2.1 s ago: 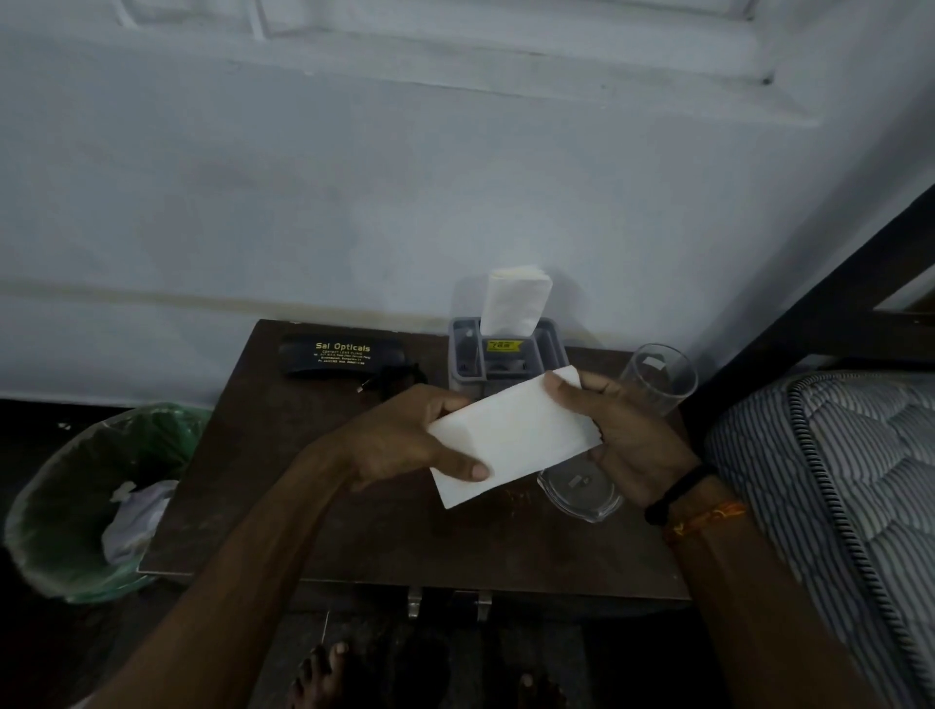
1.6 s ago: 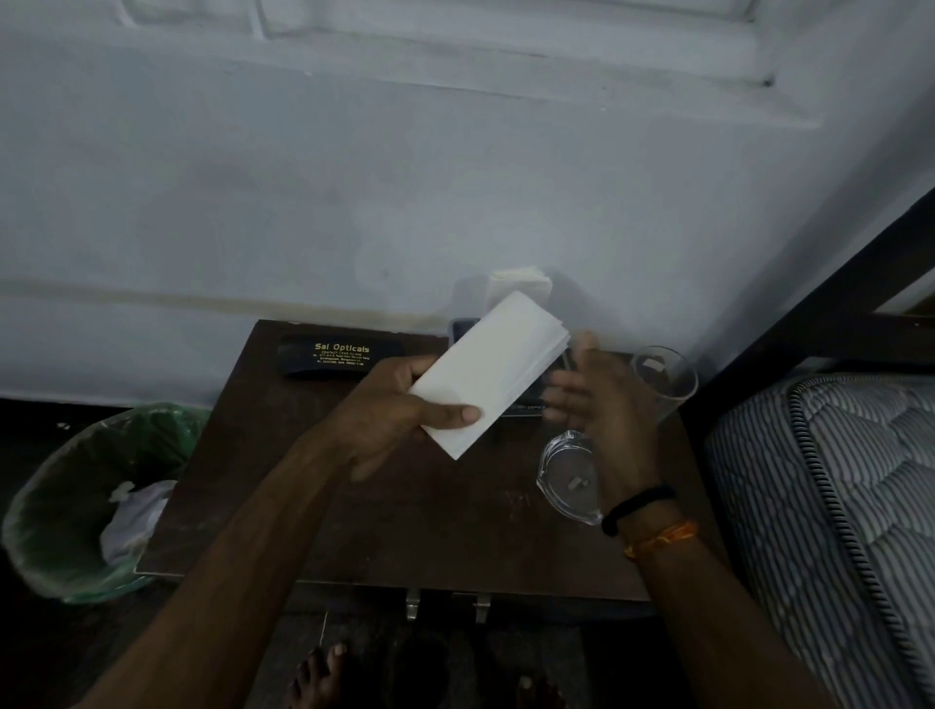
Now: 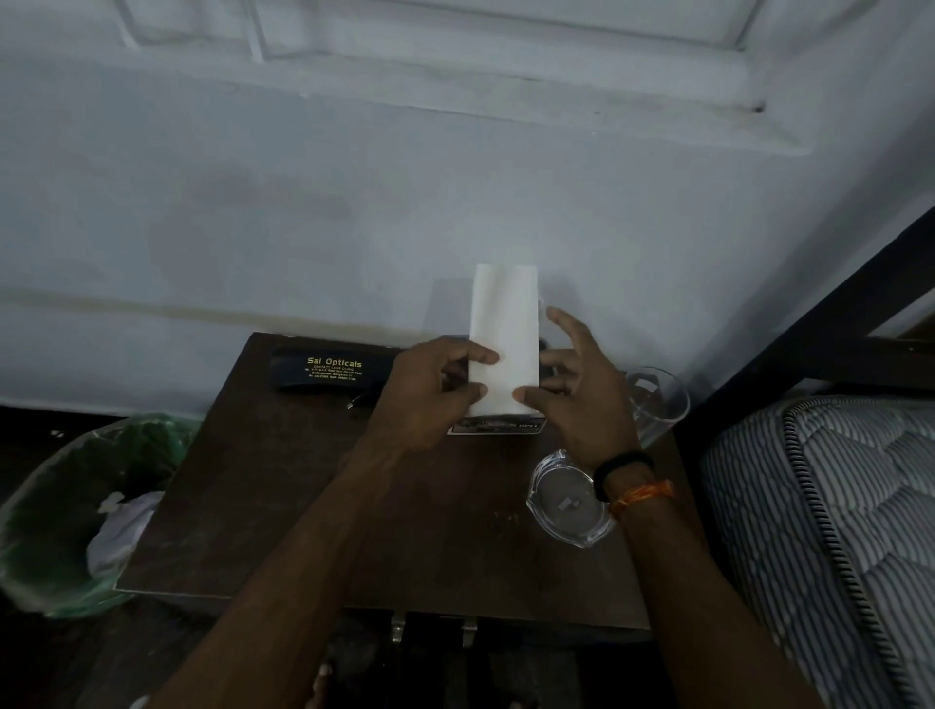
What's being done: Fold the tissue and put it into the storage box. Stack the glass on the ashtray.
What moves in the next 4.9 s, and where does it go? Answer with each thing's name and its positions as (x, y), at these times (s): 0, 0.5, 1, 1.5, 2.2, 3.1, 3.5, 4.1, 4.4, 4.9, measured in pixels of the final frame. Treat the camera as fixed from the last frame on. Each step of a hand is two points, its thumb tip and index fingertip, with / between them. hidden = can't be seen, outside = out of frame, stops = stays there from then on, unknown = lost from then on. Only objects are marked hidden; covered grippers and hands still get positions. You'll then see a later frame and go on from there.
folded white tissue: (504, 339) (519, 306) (508, 318) (514, 328) (505, 333) (510, 342) (506, 342) stops
left hand: (481, 388)/(489, 356) (477, 366)/(497, 330) (466, 378)/(487, 346) (464, 381)/(489, 353) (479, 387)/(485, 361) (487, 382)/(490, 358) (484, 385)/(484, 356) (486, 391)/(493, 379) (542, 490)/(547, 447) (567, 541)/(558, 469)
right hand: (516, 393)/(549, 313) (517, 363)/(534, 349) (510, 376)/(523, 361) (519, 364)/(527, 362) (518, 356)/(526, 343) (517, 352)/(525, 347) (522, 347)/(529, 344) (632, 330)/(635, 310) (606, 396)/(697, 350) (597, 406)/(672, 363)

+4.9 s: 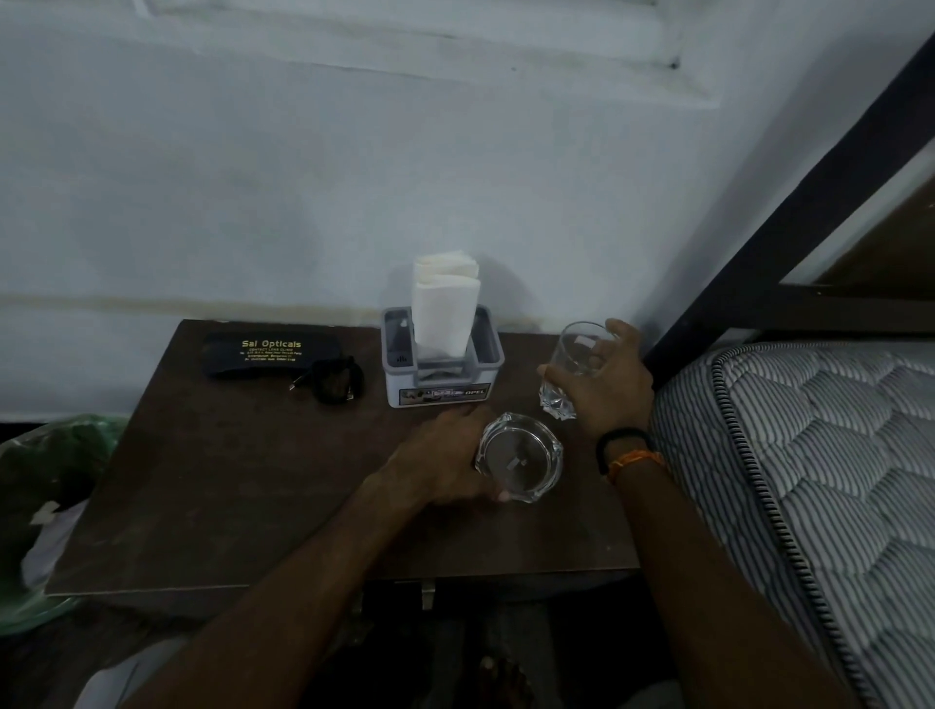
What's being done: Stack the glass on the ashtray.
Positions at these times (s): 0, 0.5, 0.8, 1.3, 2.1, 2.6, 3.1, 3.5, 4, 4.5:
clear drinking glass: (576, 368) (541, 414) (530, 429) (526, 434) (532, 432) (553, 392) (561, 350) (564, 337) stops
clear glass ashtray: (519, 458) (518, 466) (515, 467) (512, 470) (519, 465) (538, 423) (546, 381) (549, 366) stops
left hand: (513, 498)/(504, 431) (515, 501)/(507, 431) (512, 495)/(507, 433) (513, 496)/(507, 434) (465, 544)/(458, 428) (471, 542)/(459, 429) (468, 500)/(457, 429) (460, 484)/(458, 426) stops
right hand: (537, 367)/(607, 320) (503, 417)/(563, 359) (503, 436)/(552, 377) (494, 444)/(543, 381) (481, 495)/(536, 442) (503, 451)/(557, 405) (512, 398)/(566, 364) (513, 379)/(580, 348) (538, 426)/(602, 400) (476, 415)/(508, 382)

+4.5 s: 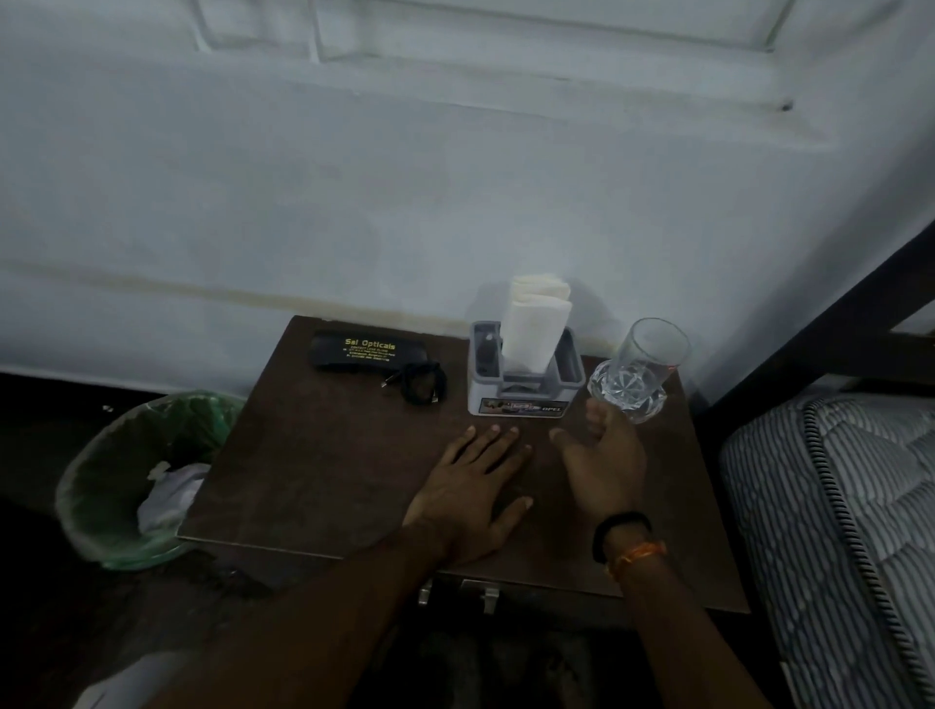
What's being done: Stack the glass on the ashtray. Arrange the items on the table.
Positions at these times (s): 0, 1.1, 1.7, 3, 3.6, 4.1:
coiled black cable: (421, 383) (421, 383) (421, 383) (415, 382) (427, 366) (434, 364)
black glasses case: (368, 351) (368, 351) (368, 351) (343, 347) (351, 354) (350, 353)
left hand: (529, 494)/(530, 439) (517, 480)/(476, 384) (453, 440)/(455, 406) (308, 370)/(327, 325) stops
right hand: (554, 430)/(586, 402) (538, 434)/(562, 392) (540, 429)/(538, 425) (417, 399)/(426, 384) (432, 385)/(436, 375) (443, 386)/(443, 374)

